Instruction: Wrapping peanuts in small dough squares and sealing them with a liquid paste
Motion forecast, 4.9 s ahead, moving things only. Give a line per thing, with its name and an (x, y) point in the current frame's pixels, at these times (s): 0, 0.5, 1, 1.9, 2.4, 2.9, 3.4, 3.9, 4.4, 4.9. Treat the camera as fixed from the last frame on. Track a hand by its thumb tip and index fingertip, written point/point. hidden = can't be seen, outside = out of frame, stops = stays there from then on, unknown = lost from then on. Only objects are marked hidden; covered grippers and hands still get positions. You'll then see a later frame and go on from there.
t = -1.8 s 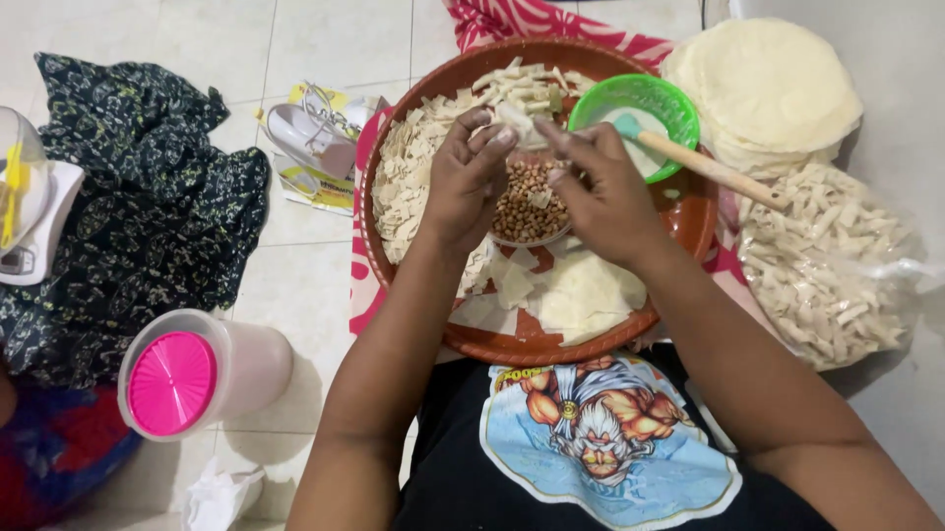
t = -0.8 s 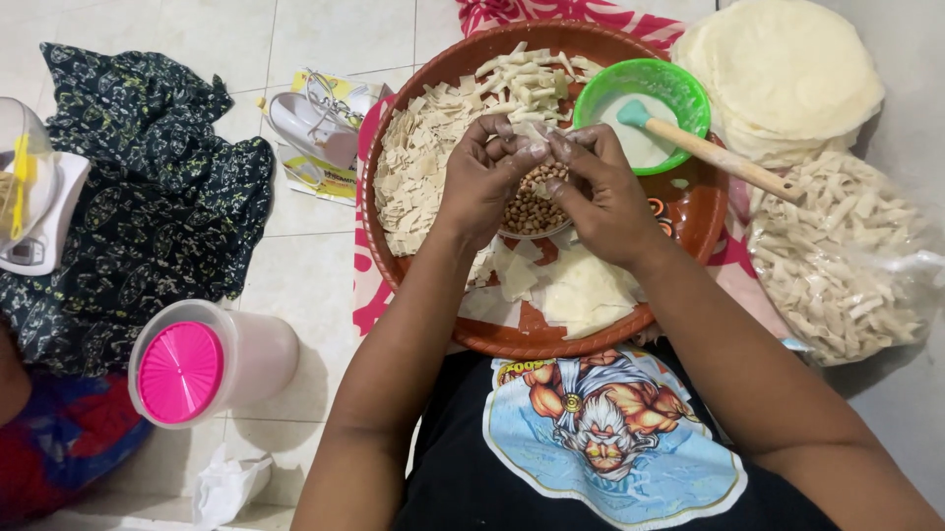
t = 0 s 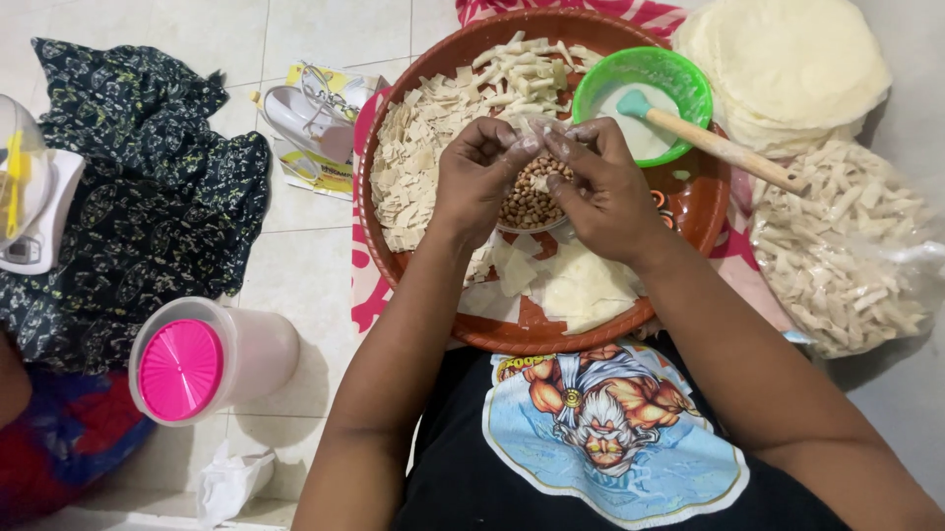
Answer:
small dough wrapper: (530, 127) (536, 122) (532, 128) (513, 142) (518, 137) (536, 157) (548, 155) (551, 155) (544, 153) (546, 147)
left hand: (533, 142)/(510, 141) (528, 140)/(508, 121) (523, 139)/(496, 120) (528, 152)/(503, 126) (527, 151)/(518, 132) (537, 165)/(530, 152) (540, 167)/(536, 154) (540, 158)/(538, 141) (546, 167)/(534, 142) (543, 161)/(525, 125)
right hand: (552, 177)/(539, 130) (556, 174)/(544, 125) (559, 171)/(542, 135) (563, 170)/(557, 120) (556, 173)/(556, 125) (547, 170)/(551, 136) (559, 161)/(557, 137) (562, 158)/(563, 139) stops

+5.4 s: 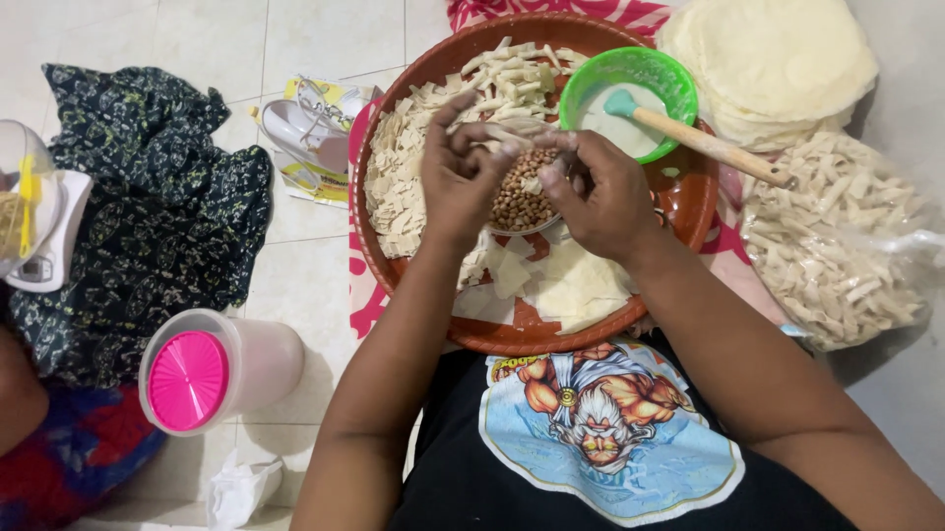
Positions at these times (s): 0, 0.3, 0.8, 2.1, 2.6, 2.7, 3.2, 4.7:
small dough wrapper: (506, 136) (492, 66) (494, 72) hidden hidden hidden hidden hidden
small dough wrapper: (508, 271) (508, 271) (508, 271) (509, 286) (518, 289) (520, 287) (495, 216) (525, 182)
left hand: (506, 153)/(468, 96) (499, 75)/(441, 18) (480, 82)/(467, 15) (487, 300)/(501, 273) (498, 308)/(509, 286) (498, 309)/(506, 290) (479, 220)/(487, 203) (511, 220)/(502, 159)
right hand: (546, 171)/(539, 145) (565, 159)/(564, 137) (568, 163)/(567, 142) (539, 196)/(551, 185) (544, 190)/(542, 172) (543, 190)/(542, 174) (506, 176)/(481, 157) (555, 142)/(552, 138)

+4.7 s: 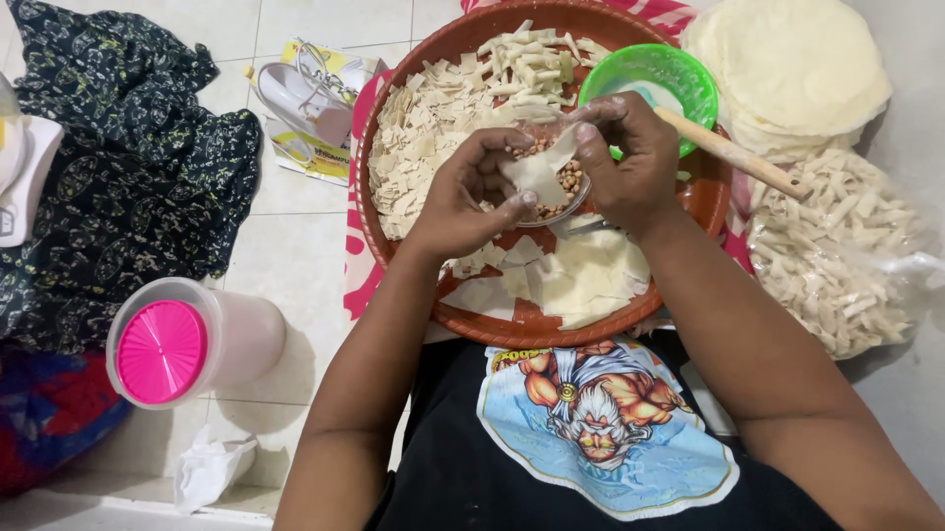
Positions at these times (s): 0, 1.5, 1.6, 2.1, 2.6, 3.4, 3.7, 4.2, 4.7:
small dough wrapper: (542, 171) (482, 123) (481, 118) (465, 69) (478, 84) (497, 91) (490, 96) (485, 97) (471, 82)
left hand: (526, 209)/(524, 144) (464, 142)/(469, 122) (465, 136)/(463, 119) (451, 90)/(440, 52) (468, 104)/(463, 83) (483, 117)/(479, 101) (487, 132)/(484, 102) (489, 129)/(476, 99) (477, 116)/(447, 81)
right hand: (582, 131)/(581, 127) (506, 259)/(526, 254) (508, 246)/(524, 244) (530, 167)/(520, 160) (530, 137)/(527, 132) (515, 128)/(520, 112) (518, 121)/(521, 105) (521, 124)/(509, 105) (510, 131)/(493, 94)

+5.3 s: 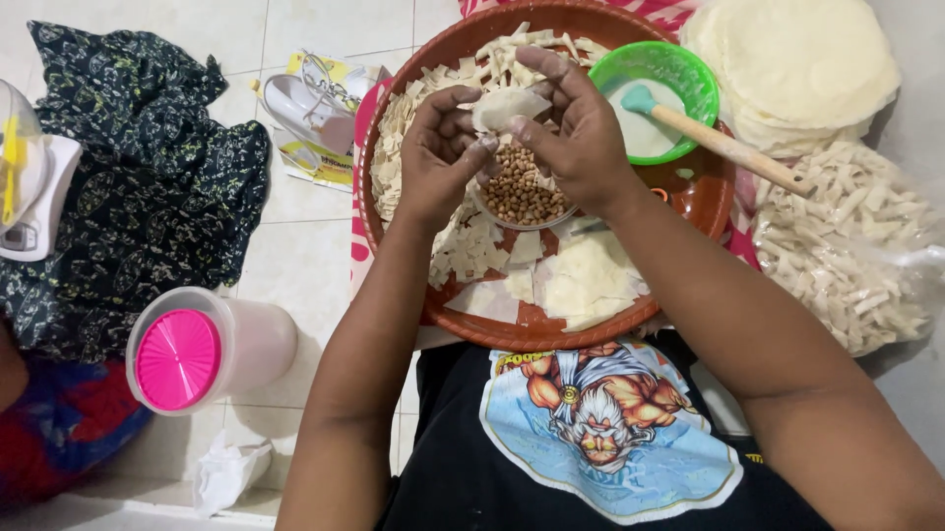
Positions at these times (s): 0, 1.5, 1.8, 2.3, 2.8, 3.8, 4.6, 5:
small dough wrapper: (506, 109) (502, 135) (489, 125) (496, 106) (492, 111) (492, 92) (496, 106) (518, 128)
left hand: (492, 150)/(474, 96) (484, 146)/(476, 94) (476, 139)/(467, 92) (488, 132)/(488, 123) (478, 134)/(480, 109) (484, 130)/(464, 100) (485, 127)/(452, 94) (498, 148)/(473, 107)
right hand: (514, 134)/(519, 58) (517, 131)/(513, 122) (517, 143)/(510, 133) (514, 130)/(512, 118) (510, 136)/(511, 120) (518, 145)/(496, 117) (608, 327)/(606, 197) (802, 482)/(771, 245)

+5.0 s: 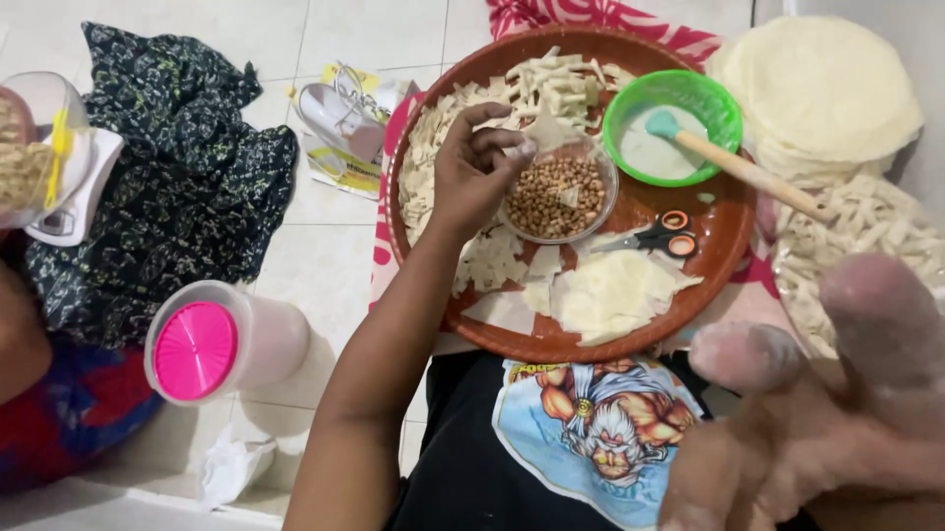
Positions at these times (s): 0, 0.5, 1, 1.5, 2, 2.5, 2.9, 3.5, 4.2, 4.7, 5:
left hand: (527, 151)/(505, 108) (531, 159)/(515, 110) (537, 170)/(528, 118) (533, 157)/(513, 125) (526, 141)/(490, 127) (530, 146)/(513, 139) (530, 144)/(525, 134) (526, 152)/(496, 95) (535, 147)/(517, 138) (533, 144)/(519, 118) (525, 150)/(527, 121)
right hand: (835, 500)/(816, 259) (576, 105)/(559, 113) (562, 146)/(550, 129) (551, 146)/(556, 144) (551, 139)/(561, 155) (552, 133)/(557, 157) (556, 128)/(560, 154) (555, 144)/(555, 150) (550, 144)/(548, 145) stops

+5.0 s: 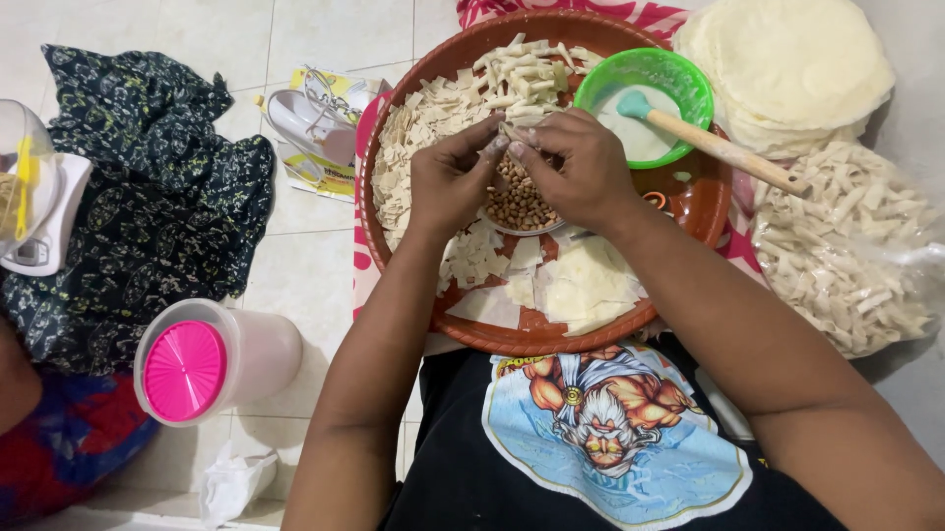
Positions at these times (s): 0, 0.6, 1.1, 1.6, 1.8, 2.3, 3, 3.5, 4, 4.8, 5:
small dough wrapper: (512, 133) (511, 129) (514, 127) (513, 124) (511, 127) (540, 123) (618, 85) (621, 114) (619, 91) (604, 90) (580, 112)
teal silicone brush with wooden handle: (713, 146) (713, 146) (713, 146) (713, 146) (713, 146) (713, 146) (767, 118) (818, 93) (812, 108) (724, 144) (724, 144)
left hand: (496, 151)/(495, 123) (505, 147)/(488, 128) (511, 148)/(496, 139) (504, 147)/(493, 114) (502, 145)/(486, 109) (518, 133)/(512, 96) (603, 107)/(596, 67) (610, 129)/(602, 83) (604, 109)/(584, 62) (580, 105)/(557, 66) (556, 127)/(532, 82)
right hand: (521, 147)/(514, 140) (519, 140)/(519, 133) (523, 136)/(520, 134) (524, 133)/(519, 128) (529, 131)/(520, 109) (733, 228)/(752, 188) (766, 111)/(764, 104) (857, 94)/(848, 82) (833, 108)/(827, 95) (713, 206)/(683, 193) (640, 166)/(621, 111)

